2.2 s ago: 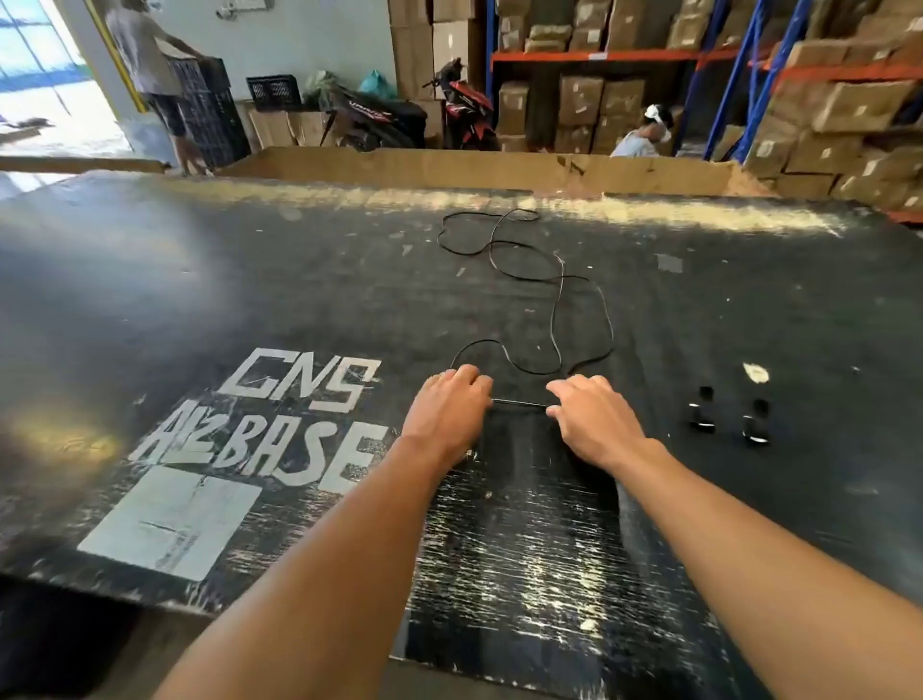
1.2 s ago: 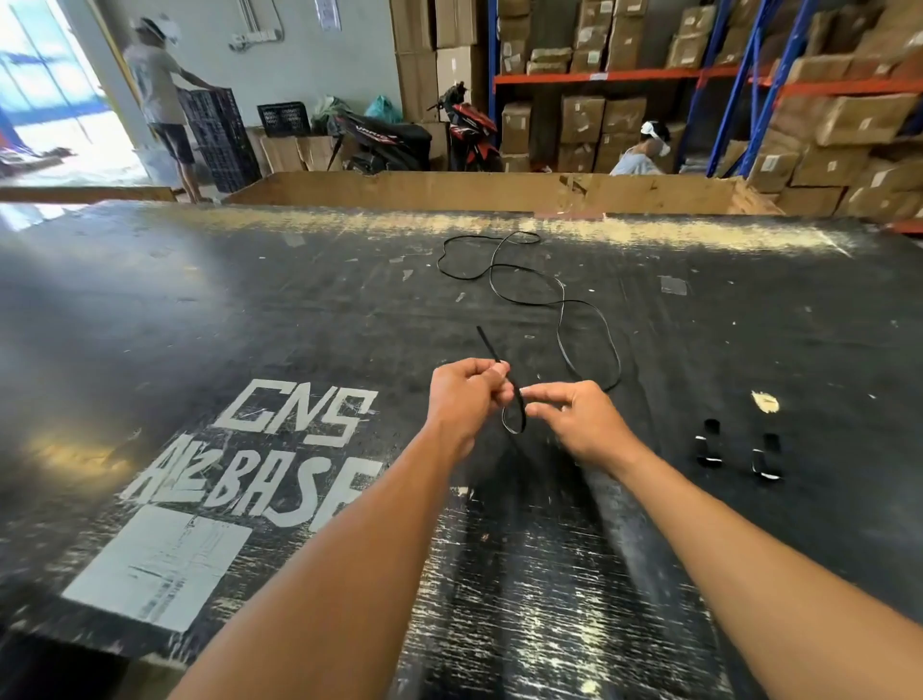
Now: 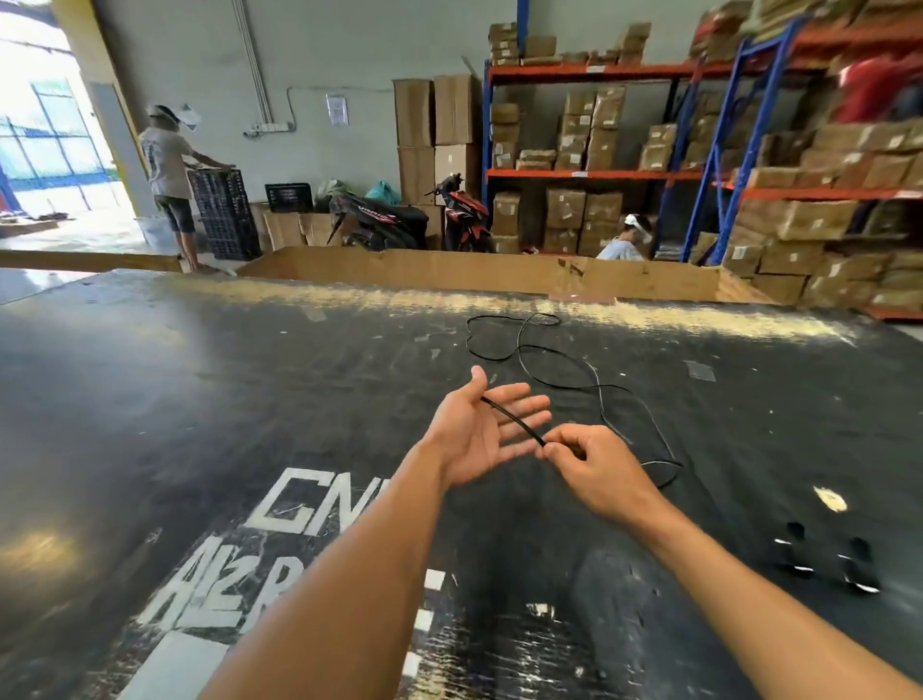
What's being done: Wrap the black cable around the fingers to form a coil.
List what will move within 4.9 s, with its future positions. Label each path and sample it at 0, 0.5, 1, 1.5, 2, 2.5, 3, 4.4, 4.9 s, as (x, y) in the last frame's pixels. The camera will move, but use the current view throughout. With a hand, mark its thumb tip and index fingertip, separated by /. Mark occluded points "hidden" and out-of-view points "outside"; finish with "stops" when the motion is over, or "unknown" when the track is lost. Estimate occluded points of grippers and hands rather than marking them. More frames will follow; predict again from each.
black cable: (565, 384) (585, 390) (605, 389) (598, 385) (566, 387) (538, 367) (532, 391) (533, 387) (537, 397)
left hand: (477, 369)/(525, 392) (474, 346)/(526, 359) (484, 340)/(542, 350) (491, 322)/(543, 326) (530, 358)/(584, 389) (478, 341)/(516, 356) (453, 296)/(496, 296) (458, 301)/(495, 309) (494, 293)/(555, 300)
right hand: (546, 446)/(541, 465) (563, 440)/(567, 474) (578, 456)/(581, 484) (568, 463)/(572, 481) (572, 386)/(581, 393) (545, 341)/(552, 353) (521, 505)/(514, 529) (534, 444)/(522, 460) (546, 469)/(538, 487)

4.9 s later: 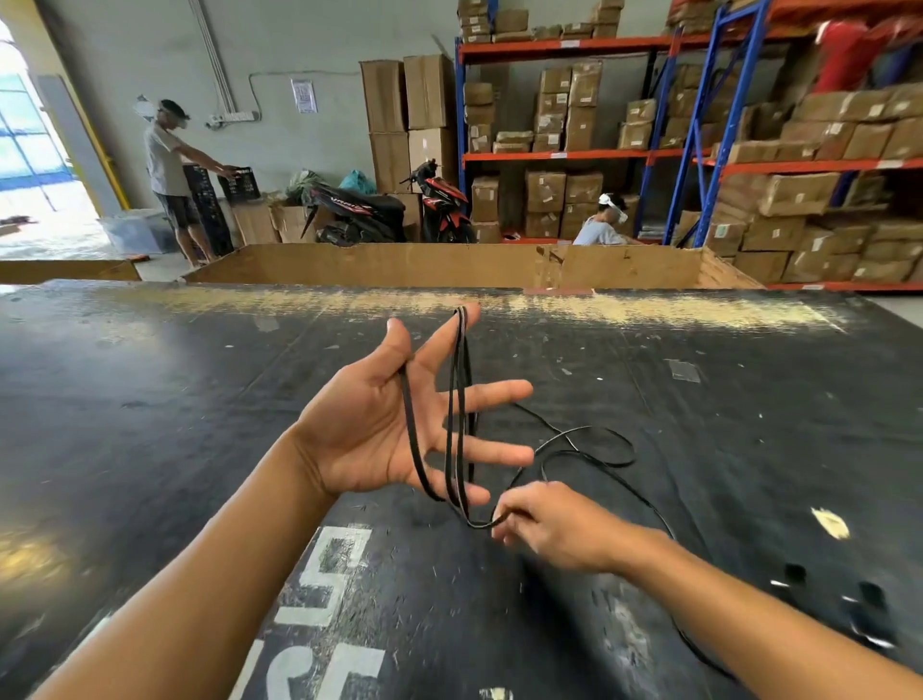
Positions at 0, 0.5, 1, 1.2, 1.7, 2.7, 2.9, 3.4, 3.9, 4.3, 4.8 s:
black cable: (483, 440) (486, 480) (418, 406) (421, 416) (450, 437) (420, 376) (420, 362) (411, 318) (456, 476) (419, 415) (404, 305)
left hand: (416, 320)/(496, 323) (456, 414)/(524, 437) (362, 328)/(416, 328) (357, 300)/(413, 297) (408, 328)/(492, 335) (369, 289)/(411, 295) (362, 267)/(408, 275) (349, 211)/(432, 210) (453, 377)/(517, 410) (401, 335)/(446, 358) (342, 226)/(393, 234)
right hand: (503, 520)/(494, 541) (518, 342)/(509, 355) (463, 442)/(467, 465) (444, 538)/(440, 561) (487, 451)/(469, 457) (455, 443)/(458, 462) (433, 469)/(431, 494) (430, 484)/(411, 500) (520, 340)/(503, 352) (513, 338)/(526, 352) (440, 469)/(426, 480)

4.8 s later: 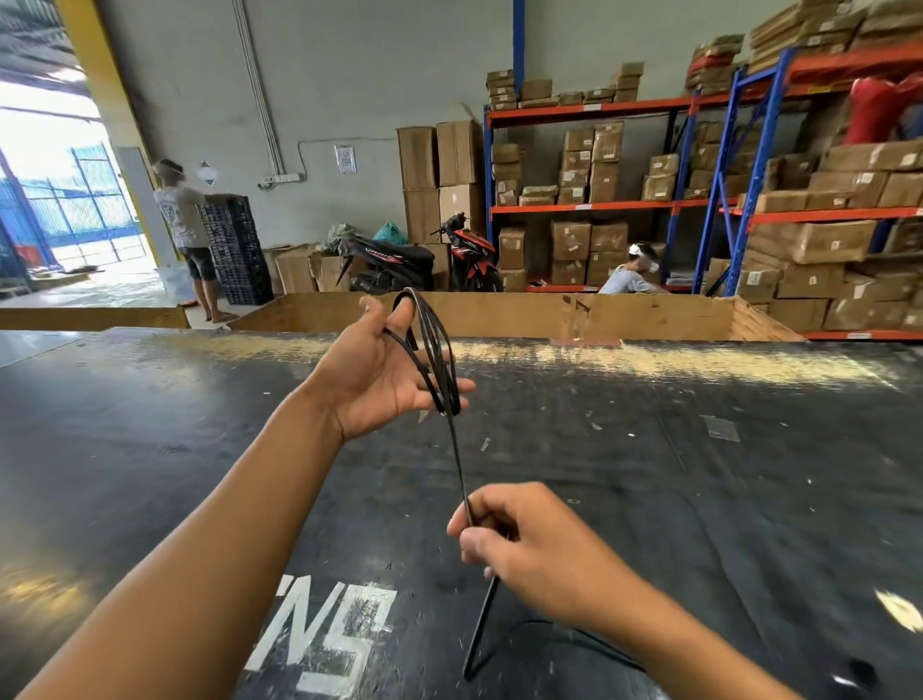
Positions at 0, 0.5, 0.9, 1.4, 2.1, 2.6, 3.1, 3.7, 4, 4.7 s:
black cable: (436, 368) (437, 332) (495, 417) (500, 529) (433, 400) (458, 461) (484, 519) (437, 401) (442, 387) (472, 470)
left hand: (380, 294)/(426, 299) (376, 257)/(442, 251) (451, 312)/(537, 320) (488, 436)/(538, 460) (391, 330)/(447, 330) (424, 360)/(504, 371) (473, 427)/(530, 450) (397, 335)/(449, 341) (395, 319)/(453, 320) (441, 363)/(530, 366)
right hand: (469, 536)/(454, 547) (468, 556)/(446, 560) (519, 448)/(512, 480) (551, 390)/(567, 393) (441, 601)/(433, 647) (529, 468)/(516, 499) (543, 353)/(535, 380) (498, 478)/(484, 513) (479, 547)/(456, 582) (513, 483)/(503, 483)

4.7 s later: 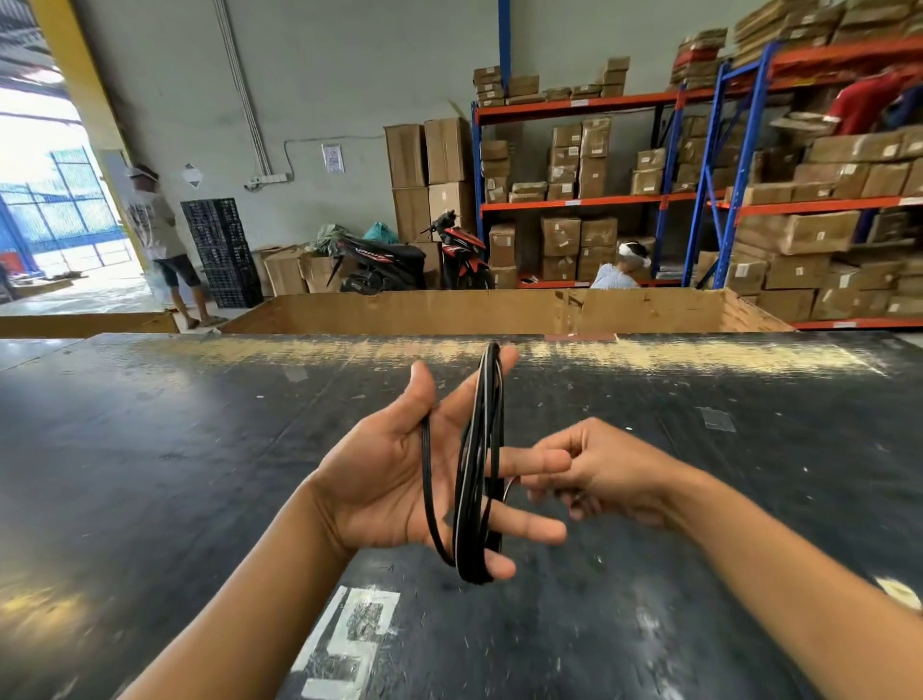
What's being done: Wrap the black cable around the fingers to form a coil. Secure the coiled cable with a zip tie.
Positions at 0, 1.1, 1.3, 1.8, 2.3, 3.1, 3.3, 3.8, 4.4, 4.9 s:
black cable: (476, 469) (513, 519) (517, 506) (522, 480) (526, 470) (535, 448) (536, 440) (563, 475) (584, 535) (629, 598)
left hand: (443, 361)/(532, 362) (484, 409)/(580, 428) (482, 399)/(575, 420) (480, 378)/(561, 390) (490, 374)/(563, 393) (483, 342)/(567, 367) (479, 336)/(568, 359) (452, 364)/(519, 394) (524, 481)/(555, 482) (583, 530)/(582, 447)
right hand: (517, 481)/(506, 481) (526, 380)/(531, 386) (511, 380)/(524, 379) (514, 361)/(518, 379) (521, 382)/(523, 382) (516, 437)/(520, 328) (531, 427)/(523, 326) (583, 464)/(570, 382) (621, 507)/(609, 464) (625, 534)/(598, 513)

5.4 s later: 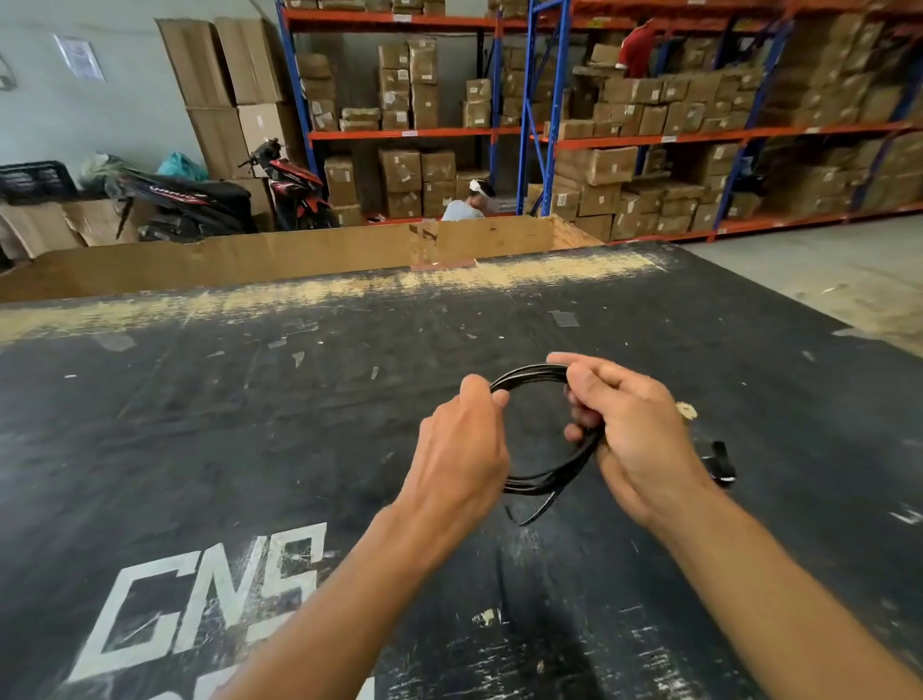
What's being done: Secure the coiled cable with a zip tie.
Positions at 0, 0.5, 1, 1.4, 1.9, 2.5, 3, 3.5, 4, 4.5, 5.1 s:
black cable: (541, 430) (613, 477) (700, 545) (696, 514) (658, 473) (642, 432) (639, 438) (669, 445) (658, 443) (663, 439) (678, 432)
black strap tie with buckle: hidden hidden (686, 460) (686, 460) (691, 458) (717, 418) (659, 416) (681, 411) (670, 407) (675, 390) (685, 378)
left hand: (503, 385)/(490, 420) (580, 412)/(596, 443) (689, 505)/(688, 543) (670, 463)/(653, 493) (630, 427)/(610, 455) (616, 386)/(611, 417) (625, 381)/(614, 416) (648, 388)/(646, 425) (635, 379)/(645, 422) (633, 388)/(642, 410) (659, 375)/(656, 399)
right hand: (568, 371)/(544, 362) (662, 425)/(636, 415) (747, 489)/(724, 479) (731, 479)/(712, 472) (675, 475)/(693, 484) (703, 437)/(704, 423) (660, 422)/(652, 418) (681, 415)/(672, 415) (670, 402)/(664, 401) (675, 402)/(667, 390) (670, 381)/(672, 381)

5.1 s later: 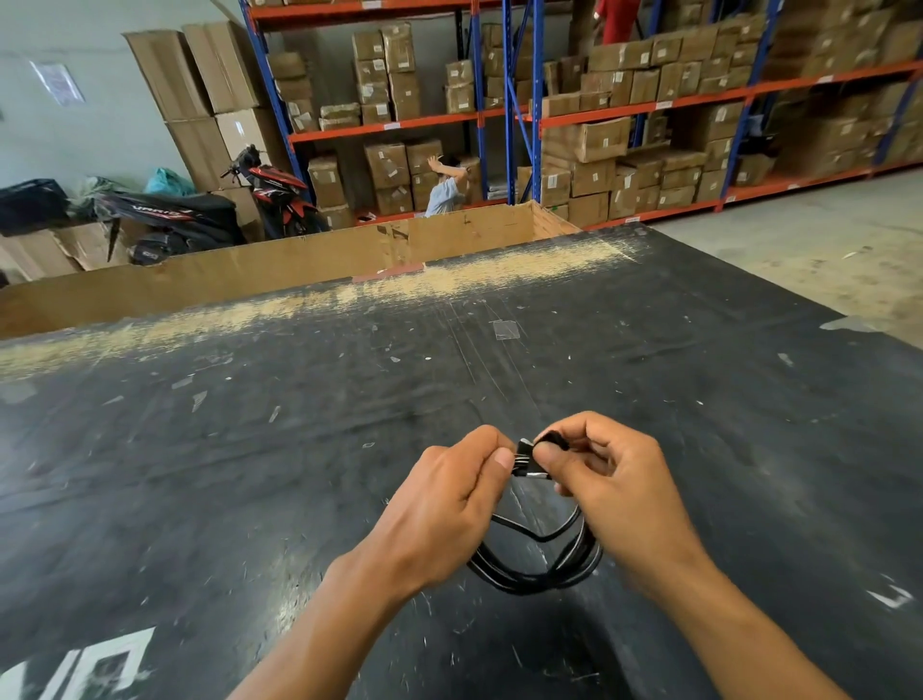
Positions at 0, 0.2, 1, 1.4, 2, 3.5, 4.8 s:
black cable: (534, 525) (532, 522) (533, 508) (544, 516) (551, 535) (541, 454) (565, 459)
black strap tie with buckle: (539, 450) (543, 450) (538, 435) (553, 439) (560, 454) (494, 406) (524, 404)
left hand: (509, 445)/(510, 476) (512, 454)/(510, 473) (525, 437)/(541, 488) (535, 451)/(539, 490) (540, 464)/(516, 499) (498, 433)/(496, 467) (513, 534)/(553, 500)
right hand: (535, 446)/(534, 449) (534, 455)/(531, 453) (552, 439)/(538, 439) (557, 440)/(553, 461) (555, 474)/(548, 431) (580, 402)/(569, 405) (608, 404)/(583, 412)

